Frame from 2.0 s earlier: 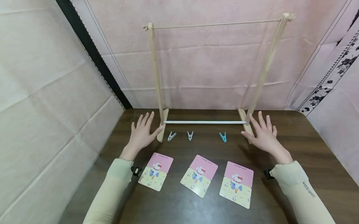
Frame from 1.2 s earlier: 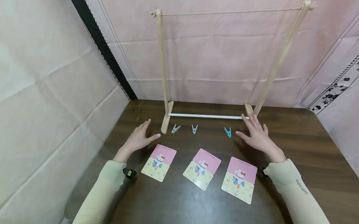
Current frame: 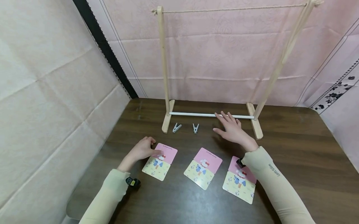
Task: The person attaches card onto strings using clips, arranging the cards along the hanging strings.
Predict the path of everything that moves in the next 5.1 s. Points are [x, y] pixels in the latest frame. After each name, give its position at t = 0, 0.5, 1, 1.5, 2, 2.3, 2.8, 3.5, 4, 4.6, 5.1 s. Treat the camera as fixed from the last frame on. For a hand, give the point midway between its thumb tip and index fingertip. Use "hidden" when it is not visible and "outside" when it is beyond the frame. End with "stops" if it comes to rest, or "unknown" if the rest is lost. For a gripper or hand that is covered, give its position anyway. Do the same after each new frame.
pink and yellow cartoon card: [160, 162] [160, 162] [157, 162] [155, 163] [155, 163] [154, 163] [152, 163] stops
left hand: [157, 148] [158, 151] [157, 152] stops

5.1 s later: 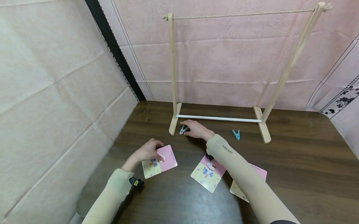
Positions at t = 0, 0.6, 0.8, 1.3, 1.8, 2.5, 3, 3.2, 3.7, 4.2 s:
pink and yellow cartoon card: [159, 162] [160, 160] [160, 159] [160, 158] [160, 157] [163, 153] [163, 147] [164, 142] [166, 130] [168, 124]
pale blue-grey clothespin: [183, 130] [183, 130] [183, 130] [183, 130] [183, 131] [185, 132] [191, 132] [195, 133] [203, 134] [209, 133]
left hand: [162, 153] [164, 152] [164, 151] [164, 149] [163, 148] [163, 145] [163, 139] [164, 134] [165, 122] [166, 116]
right hand: [181, 128] [181, 127] [180, 128] [181, 129] [182, 130] [184, 132] [189, 132] [194, 132] [202, 133] [208, 132]

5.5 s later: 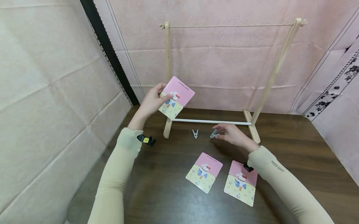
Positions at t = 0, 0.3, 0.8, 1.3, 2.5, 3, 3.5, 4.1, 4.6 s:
pink and yellow cartoon card: [177, 98] [180, 91] [180, 79] [182, 71] [185, 56] [187, 53] stops
pale blue-grey clothespin: [214, 134] [215, 134] [216, 134] [217, 134] [219, 135] [222, 134] [222, 133] [224, 128] [226, 118]
left hand: [171, 92] [173, 84] [173, 73] [175, 65] [178, 51] [180, 48] stops
right hand: [213, 133] [215, 134] [215, 133] [216, 133] [218, 133] [220, 132] [221, 131] [223, 127] [226, 116]

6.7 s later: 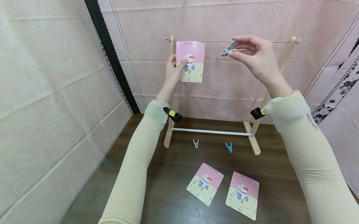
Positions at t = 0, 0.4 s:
pale blue-grey clothespin: [229, 49] [231, 32]
right hand: [230, 47] [232, 31]

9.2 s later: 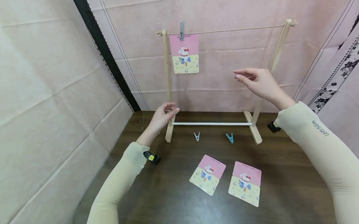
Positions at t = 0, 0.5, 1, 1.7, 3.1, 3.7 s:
left hand: [176, 107] [178, 117] [181, 126] [182, 134] [199, 157] [201, 160]
right hand: [234, 74] [241, 92] [245, 104] [247, 112] [238, 122] [239, 124]

